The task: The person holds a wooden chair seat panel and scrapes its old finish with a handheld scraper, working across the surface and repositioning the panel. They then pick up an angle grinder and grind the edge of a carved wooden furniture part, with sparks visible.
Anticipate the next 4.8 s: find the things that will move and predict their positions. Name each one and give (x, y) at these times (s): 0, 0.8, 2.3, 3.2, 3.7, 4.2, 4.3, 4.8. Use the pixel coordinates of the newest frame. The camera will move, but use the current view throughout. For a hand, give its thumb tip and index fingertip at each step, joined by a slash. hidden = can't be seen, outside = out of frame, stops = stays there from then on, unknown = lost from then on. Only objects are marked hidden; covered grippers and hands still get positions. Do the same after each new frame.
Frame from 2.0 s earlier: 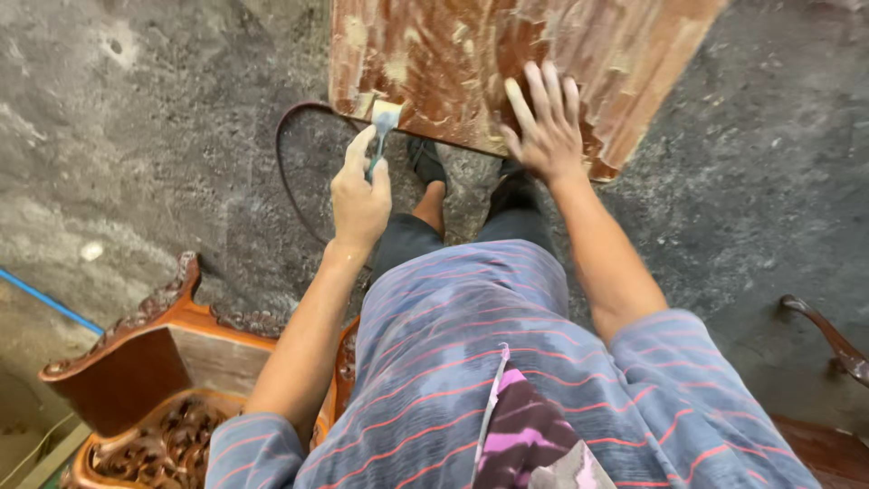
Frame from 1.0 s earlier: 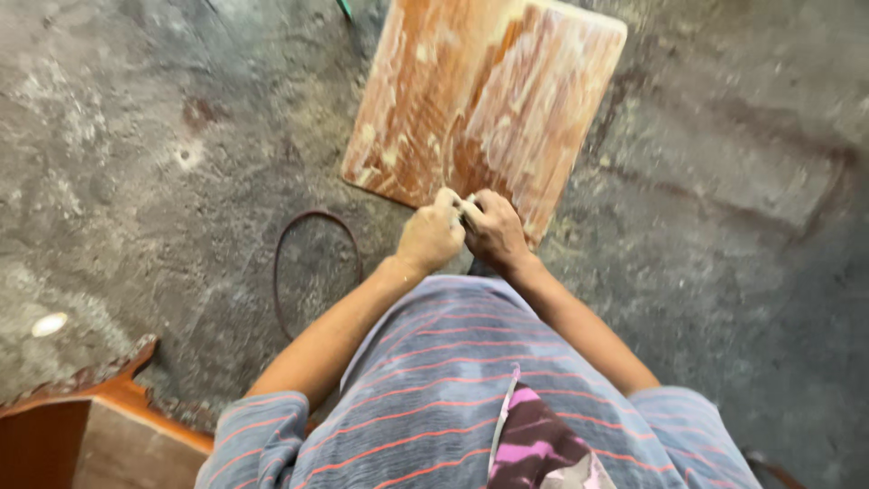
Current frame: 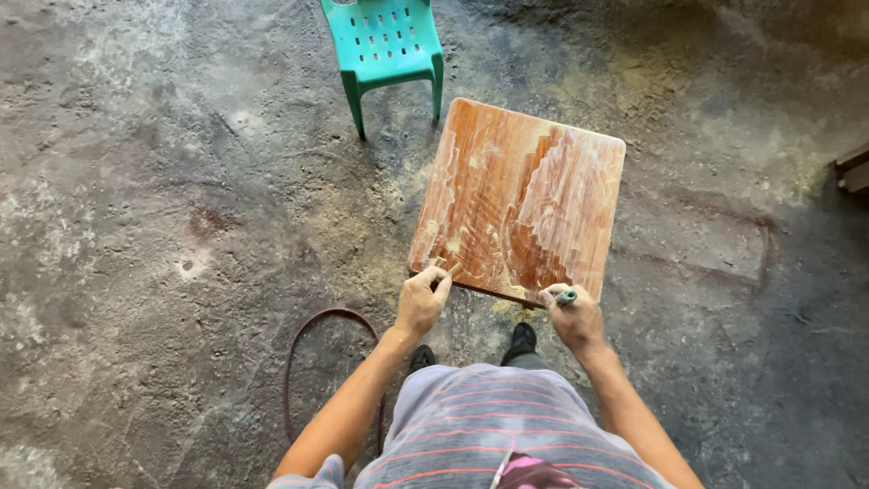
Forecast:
square wooden seat panel: (519, 204) (519, 204) (513, 212) stops
green-handled scraper: (562, 297) (639, 222) (582, 126) (595, 121) (601, 118) (581, 134) (543, 208) (572, 162)
left hand: (449, 278)/(446, 279) (537, 280)/(527, 273) (453, 287)/(463, 306) (453, 288)/(460, 309) (452, 290)/(454, 315) (455, 286)/(460, 307) stops
right hand: (545, 293)/(549, 289) (607, 234)/(604, 233) (570, 139)/(568, 141) (574, 136)/(575, 137) (574, 136)/(581, 135) (562, 148)/(561, 148) (542, 196)/(542, 197) (558, 162)/(562, 161)

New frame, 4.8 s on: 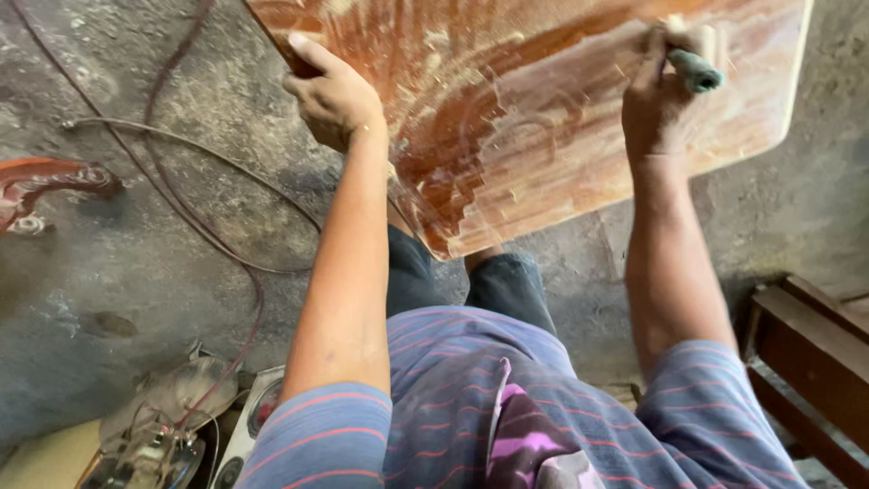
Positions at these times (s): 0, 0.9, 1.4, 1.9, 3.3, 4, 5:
green-handled scraper: (683, 61) (678, 49) (796, 8) hidden (492, 109) (671, 45) (456, 131)
left hand: (295, 38)/(301, 70) (295, 40)/(299, 67) (294, 36)/(292, 63) (295, 34)/(297, 61) (301, 34)/(285, 55) (300, 32)/(299, 63) (308, 37)/(300, 61)
right hand: (676, 29)/(679, 37) (656, 20)/(659, 28) (752, 5)/(749, 1) (683, 22)/(682, 18) (502, 75)/(503, 85) (638, 15)/(639, 30) (469, 110)/(467, 107)

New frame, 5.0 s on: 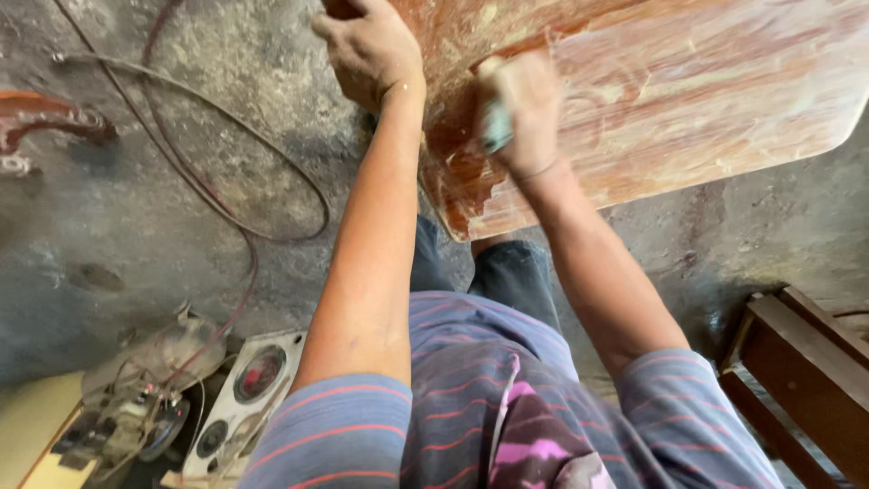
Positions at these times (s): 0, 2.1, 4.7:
green-handled scraper: (494, 111) (761, 15) (640, 47)
right hand: (512, 90)/(510, 86) outside (622, 26)/(621, 15)

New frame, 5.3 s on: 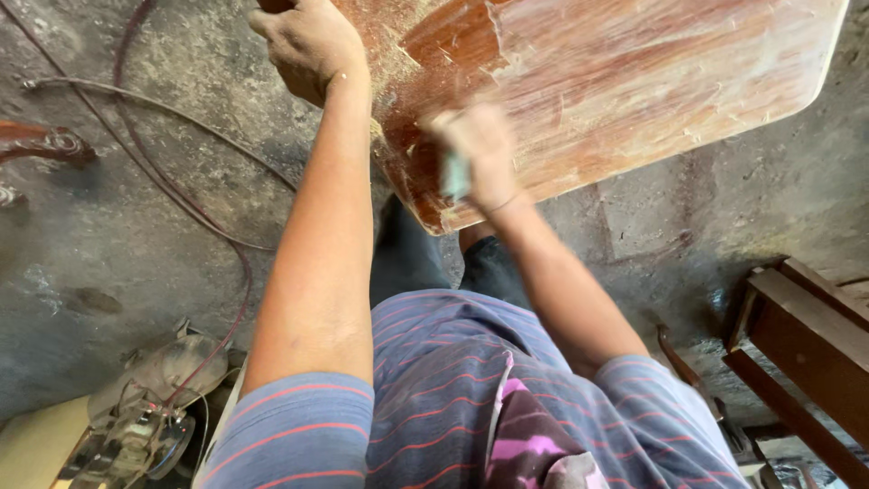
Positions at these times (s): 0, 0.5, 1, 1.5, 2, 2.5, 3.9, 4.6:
square wooden seat panel: (496, 20) (500, 25) (504, 29) outside outside outside outside outside
green-handled scraper: (452, 163) (506, 104) (557, 98) (615, 92) (612, 101) (607, 89) (696, 29) (708, 35)
right hand: (463, 132)/(454, 125) (504, 80)/(500, 67) (826, 34)/(857, 30) (635, 95)/(656, 79) (588, 121)/(613, 114) (621, 79)/(630, 57) (700, 76)/(704, 48) (743, 77)/(759, 39)

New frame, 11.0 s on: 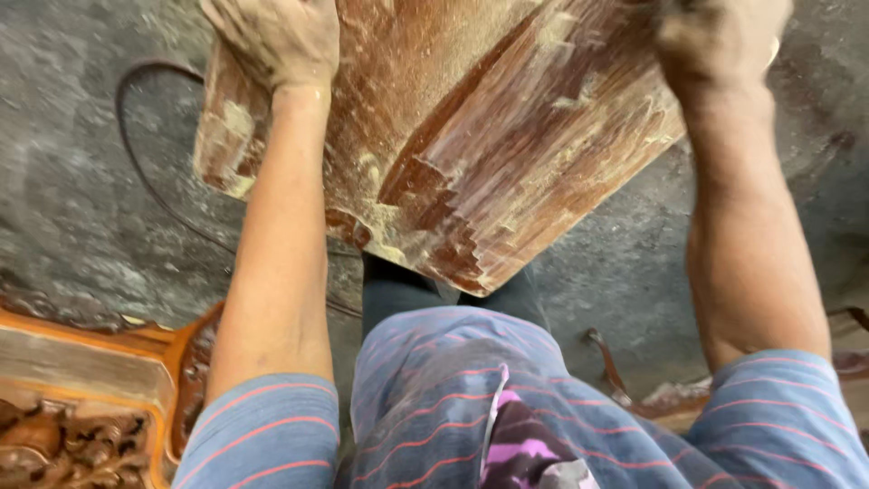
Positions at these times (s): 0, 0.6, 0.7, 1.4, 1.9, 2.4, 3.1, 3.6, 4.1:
square wooden seat panel: hidden (471, 71) (491, 62) (478, 65) (469, 69) (472, 68) (485, 60) stops
green-handled scraper: hidden hidden (542, 84) (551, 90) hidden hidden (605, 40) (616, 32) (628, 23)
right hand: (683, 11)/(662, 18) (572, 61)/(569, 44) (557, 81)/(552, 62) (576, 87)/(564, 67) (582, 75)/(576, 57) (579, 72)/(567, 56) (619, 72)/(607, 55) (638, 64)/(626, 43) (647, 67)/(634, 42)

